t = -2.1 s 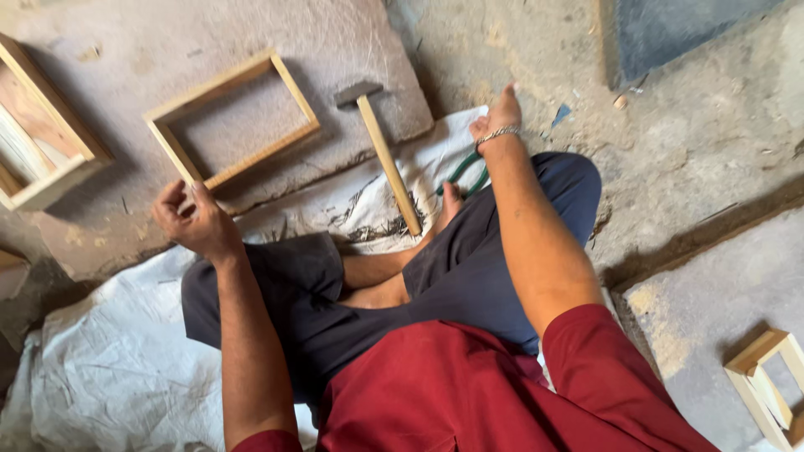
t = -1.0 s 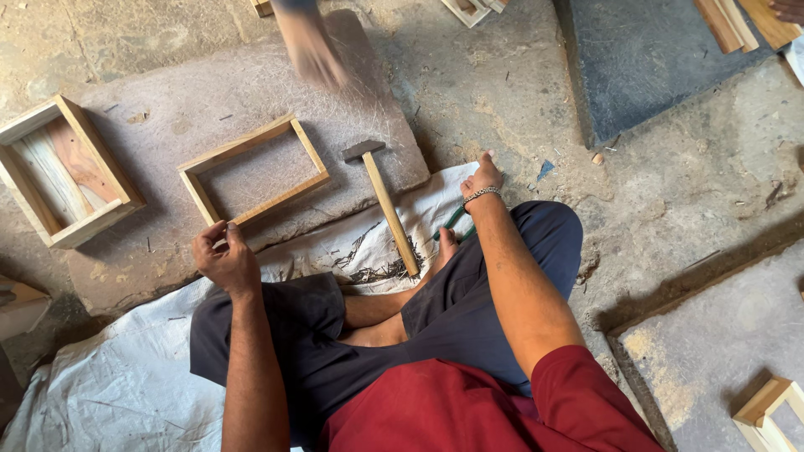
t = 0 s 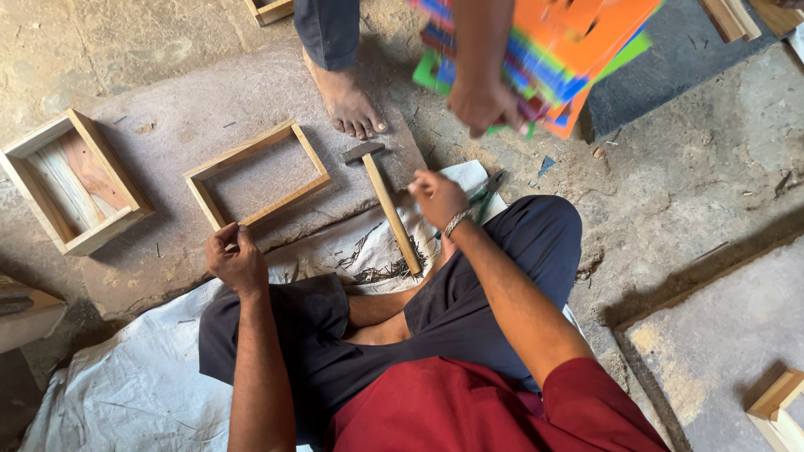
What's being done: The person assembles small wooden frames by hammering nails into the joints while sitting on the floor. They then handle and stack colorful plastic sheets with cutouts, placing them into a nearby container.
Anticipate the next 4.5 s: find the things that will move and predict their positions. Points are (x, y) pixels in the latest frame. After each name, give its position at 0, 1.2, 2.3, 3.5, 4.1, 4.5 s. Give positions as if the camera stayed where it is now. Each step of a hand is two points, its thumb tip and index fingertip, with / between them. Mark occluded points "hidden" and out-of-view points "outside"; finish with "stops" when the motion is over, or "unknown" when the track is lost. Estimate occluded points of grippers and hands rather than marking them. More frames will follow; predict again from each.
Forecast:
stack of cutout sheets with orange top: (580, 31) (580, 31) (526, 56) (539, 83) (527, 78) (542, 62)
left hand: (240, 227)/(238, 229) (389, 233)/(382, 217) (433, 95)/(441, 99) (511, 92)/(491, 99) (501, 80)/(481, 78) (510, 70)/(472, 70)
right hand: (416, 187)/(418, 176) (583, 145)/(591, 127) (523, 85)/(542, 61) (545, 86)/(555, 77) (528, 92)/(521, 79) (540, 84)/(532, 62)

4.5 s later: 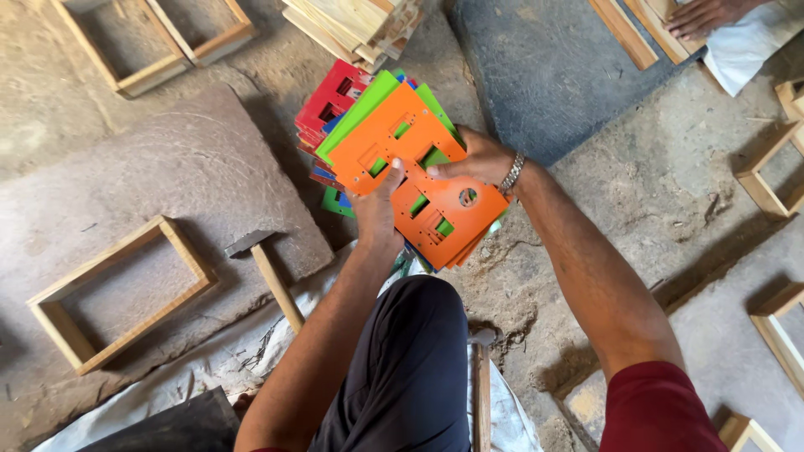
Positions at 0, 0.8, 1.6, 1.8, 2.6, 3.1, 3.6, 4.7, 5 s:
stack of cutout sheets with orange top: (415, 173) (502, 236) (638, 343) (643, 347) (634, 348) (647, 345) (658, 356) (628, 349) (593, 348)
left hand: (398, 165)/(365, 158) (501, 236)/(478, 205) (604, 360)/(595, 274) (603, 364)/(603, 280) (609, 366)/(607, 283) (611, 361)/(613, 282) (617, 368)/(617, 289) (665, 362)/(664, 283) (658, 318)/(632, 247)
right hand: (432, 177)/(430, 143) (519, 264)/(554, 180) (627, 379)/(637, 329) (630, 384)/(648, 329) (589, 355)/(664, 305) (738, 396)/(698, 347) (707, 375)/(680, 335) (599, 277)/(588, 248) (516, 276)/(500, 245)

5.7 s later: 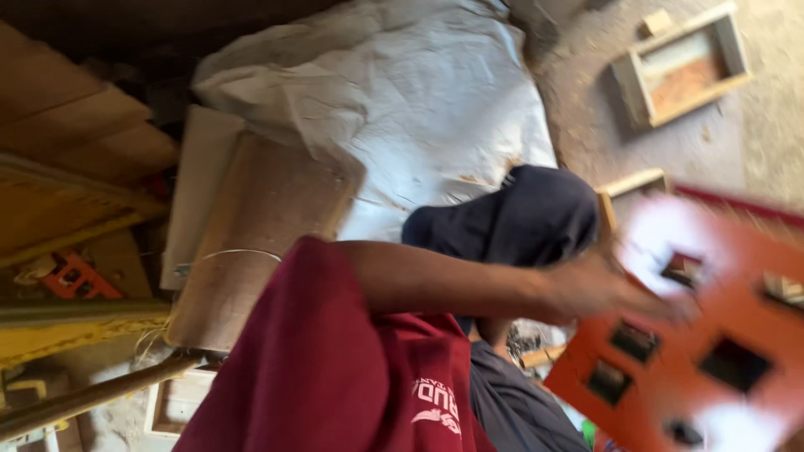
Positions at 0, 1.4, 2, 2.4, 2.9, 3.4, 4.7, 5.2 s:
stack of cutout sheets with orange top: (697, 333) (424, 39) (434, 41) hidden hidden hidden (604, 85) (604, 85)
left hand: (679, 309)/(678, 261) (424, 29)/(444, 30) (469, 68)/(456, 79) (728, 316)/(724, 311) (697, 437)/(683, 425) outside/(775, 431) outside/(764, 425) outside/(799, 413)
right hand: (729, 348)/(737, 295) (688, 359)/(712, 358) outside outside outside outside outside outside

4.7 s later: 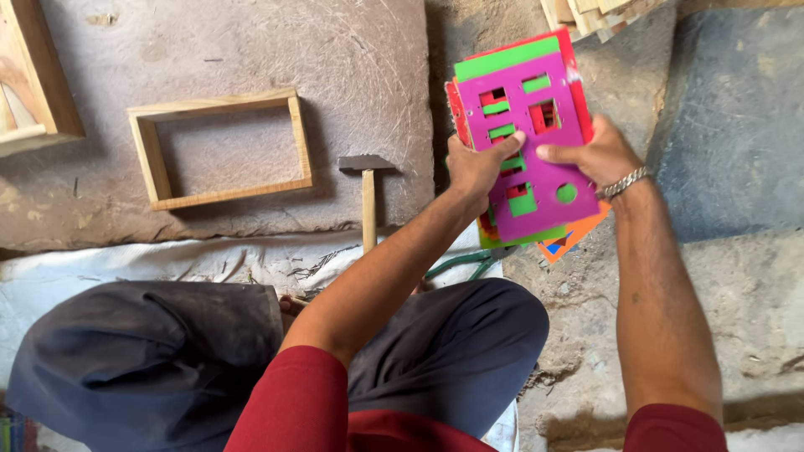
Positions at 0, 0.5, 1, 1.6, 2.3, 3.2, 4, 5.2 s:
purple and green pair of cutout sheets: (528, 144) (501, 158) (443, 66) (408, 105) (401, 107) (336, 88) outside outside
stack of cutout sheets with red top: (518, 132) (500, 143) (440, 33) (398, 59) (392, 62) (318, 98) outside outside
left hand: (520, 137)/(481, 139) (492, 162)/(447, 137) (417, 95)/outside (391, 124)/(303, 12) (385, 129)/(288, 20) (319, 98)/(326, 110) outside outside
right hand: (539, 154)/(561, 133) (512, 176)/(539, 120) (426, 106)/(444, 50) (409, 123)/(415, 72) (405, 138)/(404, 82) (369, 112)/(371, 104) outside (356, 318)/(343, 264)

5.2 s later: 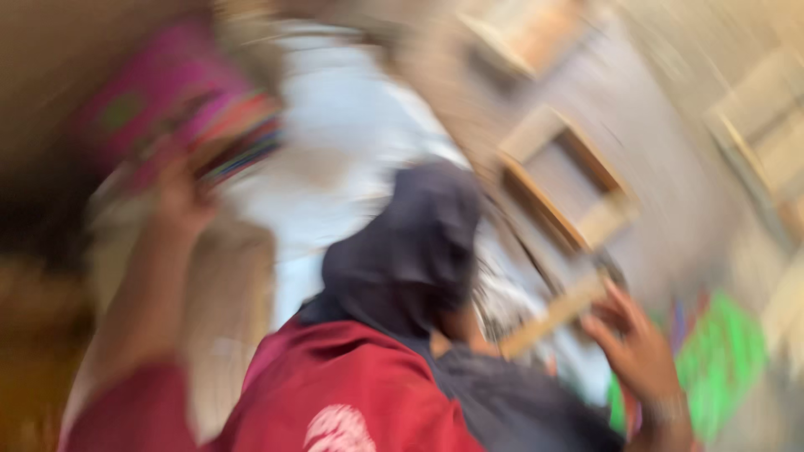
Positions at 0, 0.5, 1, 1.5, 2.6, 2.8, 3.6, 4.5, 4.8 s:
stack of cutout sheets with red top: (188, 123) (574, 230) stops
stack of cutout sheets with green top: (714, 364) (714, 364) (714, 364) (716, 353) (691, 360) (691, 361) outside (736, 264) (730, 271)
left hand: (177, 143)/(204, 147) (444, 135)/(437, 121) (534, 205)/(548, 151) (701, 379)/(665, 351) (706, 372)/(682, 327) (705, 372)/(676, 330) outside (769, 273)/outside (773, 290)/outside
right hand: (586, 322)/(604, 283) (602, 358)/(638, 325) (602, 366)/(641, 331) (755, 386)/outside (708, 397)/(722, 395) (704, 400)/(701, 394) (773, 424)/outside (756, 296)/(802, 295) (741, 295)/(778, 289)

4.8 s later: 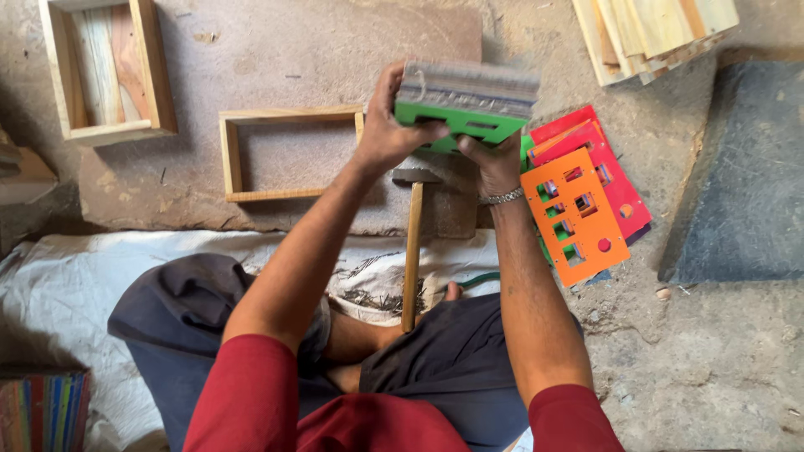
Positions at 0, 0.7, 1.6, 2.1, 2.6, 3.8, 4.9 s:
stack of cutout sheets with green top: (465, 110) (393, 111) (452, 88) (464, 101) (468, 92) (377, 178) outside
hammer with darker wooden handle: outside outside (605, 378) (753, 20) hidden hidden hidden
left hand: (445, 131)/(418, 56) (379, 103)/(369, 81) (446, 102)/(425, 55) (450, 113)/(428, 66) (456, 106)/(431, 59) (377, 143)/(366, 113) outside
right hand: (458, 142)/(482, 101) (602, 353)/(629, 351) (566, 385)/(575, 397) (693, 67)/(696, 76) outside (428, 135)/(443, 109) (206, 394)/(124, 352)

